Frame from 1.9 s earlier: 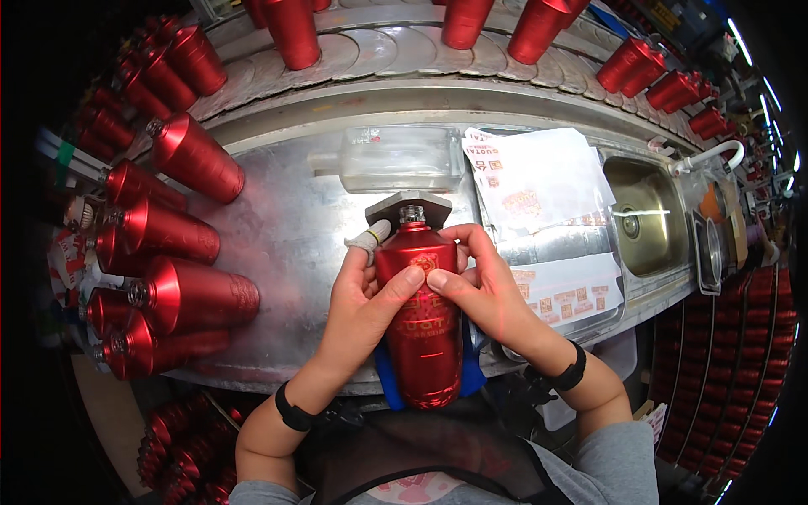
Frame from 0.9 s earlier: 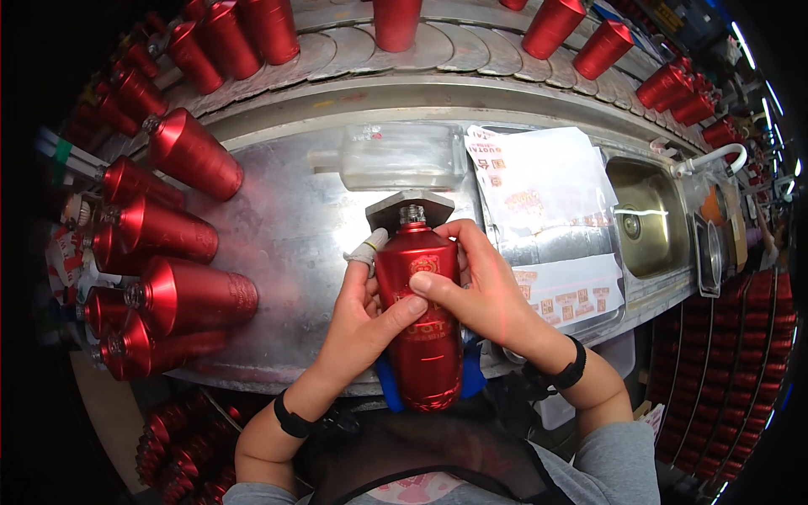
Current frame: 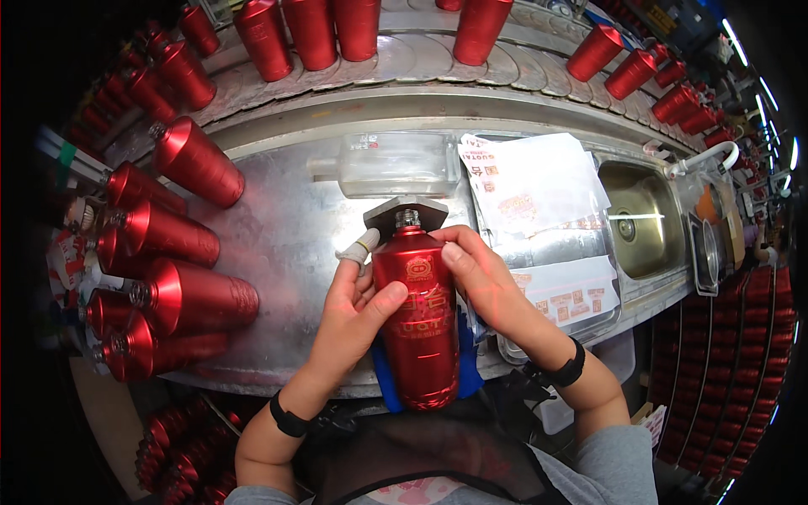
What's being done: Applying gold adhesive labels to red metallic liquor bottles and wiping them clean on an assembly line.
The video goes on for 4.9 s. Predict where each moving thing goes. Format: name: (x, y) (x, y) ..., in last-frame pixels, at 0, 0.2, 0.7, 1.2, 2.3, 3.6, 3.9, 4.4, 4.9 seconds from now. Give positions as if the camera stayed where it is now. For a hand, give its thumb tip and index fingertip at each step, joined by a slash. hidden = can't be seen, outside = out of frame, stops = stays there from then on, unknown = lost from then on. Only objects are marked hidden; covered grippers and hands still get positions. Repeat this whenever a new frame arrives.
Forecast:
left hand: (405, 288)/(376, 235) (404, 273)/(381, 228) (415, 257)/(404, 229) (402, 265)/(384, 229) (407, 292)/(385, 244) (408, 307)/(378, 249) (411, 291)/(380, 243) (414, 295)/(383, 245) (410, 267)/(386, 232)
right hand: (439, 249)/(434, 246) (416, 277)/(432, 243) (425, 262)/(432, 243) (444, 264)/(435, 249) (435, 285)/(437, 254) (437, 304)/(444, 259) (429, 292)/(441, 255) (435, 295)/(436, 259) (423, 268)/(438, 244)

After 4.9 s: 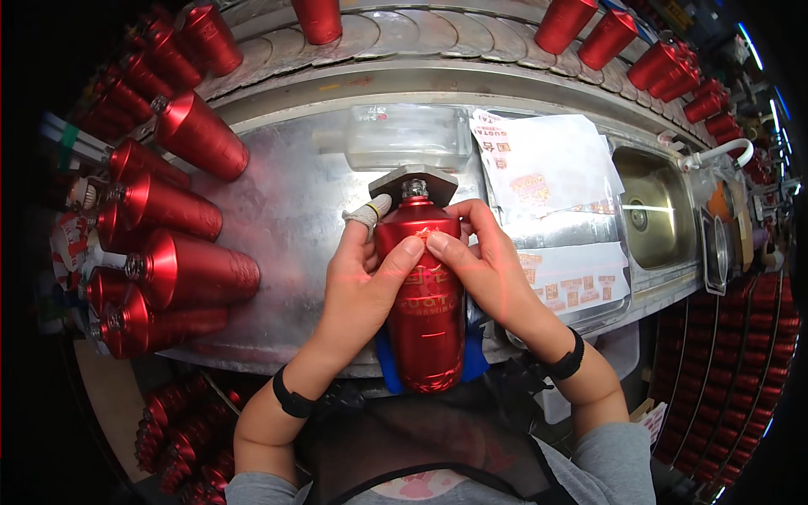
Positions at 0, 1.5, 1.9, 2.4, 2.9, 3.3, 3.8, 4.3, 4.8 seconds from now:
left hand: (415, 239)/(391, 203) (398, 279)/(376, 227) (409, 281)/(384, 227) (415, 264)/(388, 214) (415, 299)/(378, 234) (413, 303)/(383, 236) (401, 294)/(385, 238) (409, 302)/(385, 238) (435, 311)/(397, 247)
right hand: (429, 240)/(446, 218) (453, 253)/(446, 232) (430, 264)/(446, 231) (435, 263)/(441, 231) (439, 297)/(446, 249) (444, 298)/(445, 251) (459, 282)/(444, 258) (451, 297)/(448, 257) (474, 293)/(490, 251)

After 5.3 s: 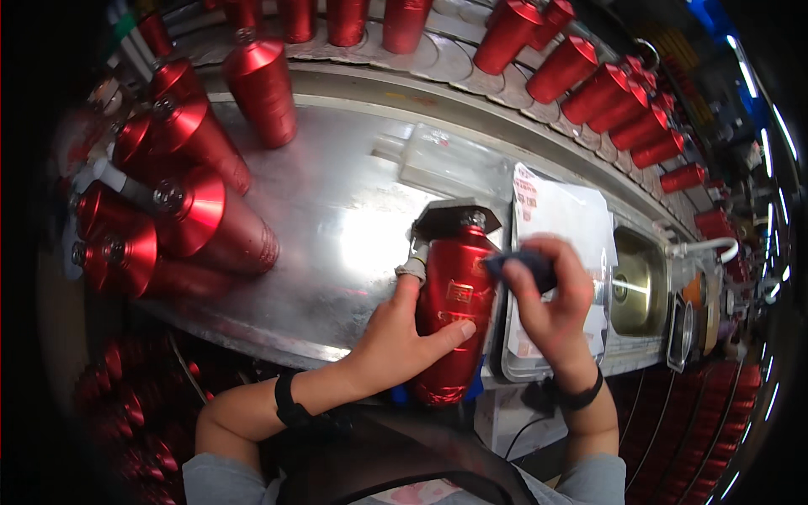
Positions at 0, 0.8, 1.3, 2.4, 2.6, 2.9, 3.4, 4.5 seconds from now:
red metallic bottle with gold lettering: (454, 313) (436, 302) (436, 286) (406, 290) (412, 289) stops
blue-grey squeegee: (520, 269) (433, 300) hidden (472, 292) (467, 299) (471, 303) (470, 315) hidden
left hand: (466, 328)/(433, 275) (411, 303)/(413, 254) (390, 280)/(405, 248) (396, 287)/(385, 234) (398, 285)/(387, 234) (407, 292)/(401, 236) (427, 320)/(433, 289) (410, 300)/(383, 224)
right hand: (517, 259)/(529, 243) (437, 348)/(418, 323) (398, 369)/(379, 348) (467, 277)/(480, 277) (461, 283)/(475, 282) (467, 288)/(482, 286) (470, 302)/(482, 297) (442, 302)/(452, 292)

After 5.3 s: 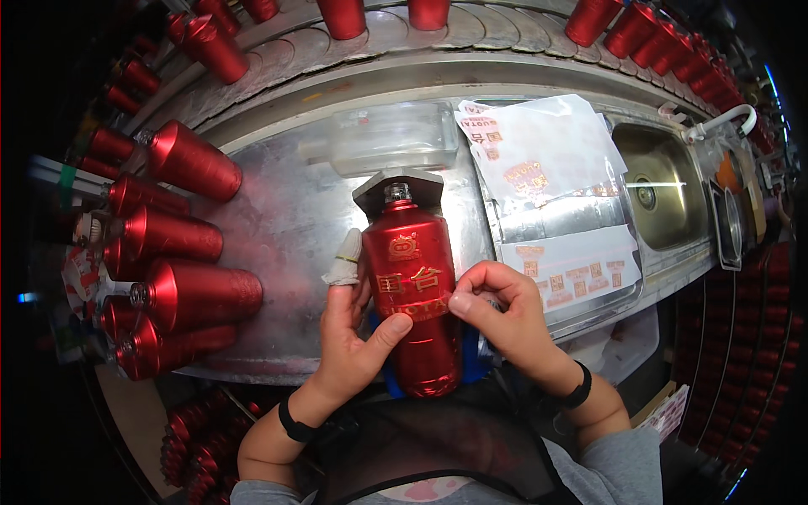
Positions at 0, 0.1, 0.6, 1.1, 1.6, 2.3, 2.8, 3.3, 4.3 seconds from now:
red metallic bottle with gold lettering: (414, 298) (414, 298) (414, 298) (417, 295) (424, 290) (433, 283) (427, 288) (423, 290) (415, 299)
right hand: (450, 301)/(458, 299) (446, 303)/(455, 303) (455, 301)/(458, 303) (448, 303)/(456, 309) (437, 275)/(458, 267) (439, 280)/(459, 266) (437, 299)/(455, 267) (430, 294)/(454, 269) (493, 250)/(504, 236)

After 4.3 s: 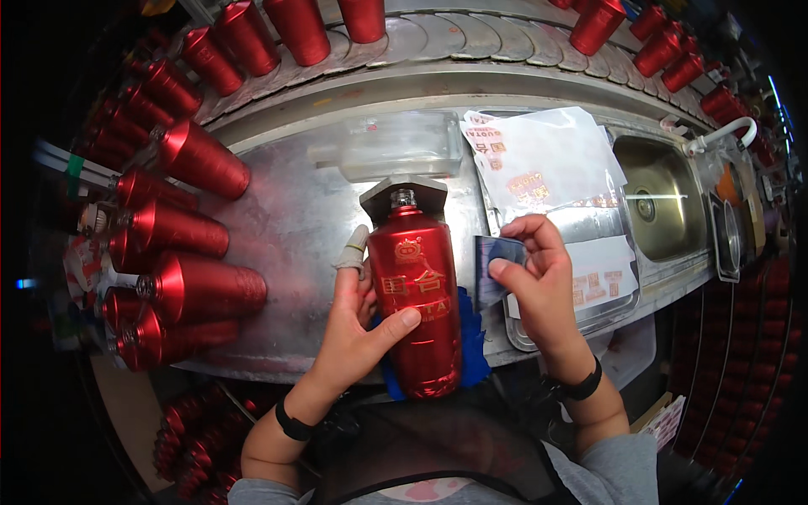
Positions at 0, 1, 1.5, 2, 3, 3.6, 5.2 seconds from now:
red metallic bottle with gold lettering: (417, 299) (421, 297) (417, 298) (416, 301) (374, 306) (374, 306) (417, 307)
blue-grey squeegee: (497, 266) (471, 296) (490, 268) (488, 283) (440, 318) hidden (548, 286)
left hand: (418, 314)/(365, 232) (414, 316)/(365, 242) (416, 317)/(363, 242) (430, 316)/(428, 273) (393, 358)/(397, 319) (336, 331)/(346, 287) (405, 319)/(367, 248)
right hand: (493, 256)/(503, 244) (462, 284)/(476, 264) (477, 259)/(493, 253) (479, 274)/(497, 259) (460, 355)/(435, 341) (396, 399)/(377, 388) (530, 258)/(534, 244)

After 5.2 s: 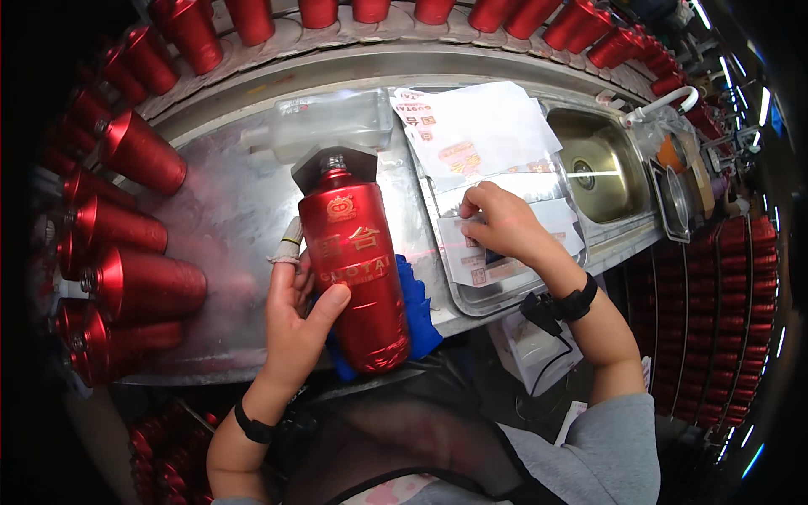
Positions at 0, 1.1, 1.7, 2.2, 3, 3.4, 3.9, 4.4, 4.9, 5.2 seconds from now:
blue-grey squeegee: (490, 251) (494, 301) (441, 372) (440, 374) hidden hidden hidden hidden hidden hidden
small square gold label: hidden (443, 273) (367, 327) (370, 321) (368, 310) stops
left hand: (344, 286)/(302, 222) (301, 307)/(244, 240) (350, 333)/(320, 267) (363, 305)/(306, 238) (365, 334)/(306, 254) (376, 332)/(312, 249) stops
right hand: (469, 226)/(471, 212) (454, 267)/(459, 262) (391, 342)/(402, 337) (394, 336)/(404, 333) (391, 311)/(412, 298) (368, 310)/(407, 276) (374, 310)/(409, 277) (379, 332)/(409, 281) stops

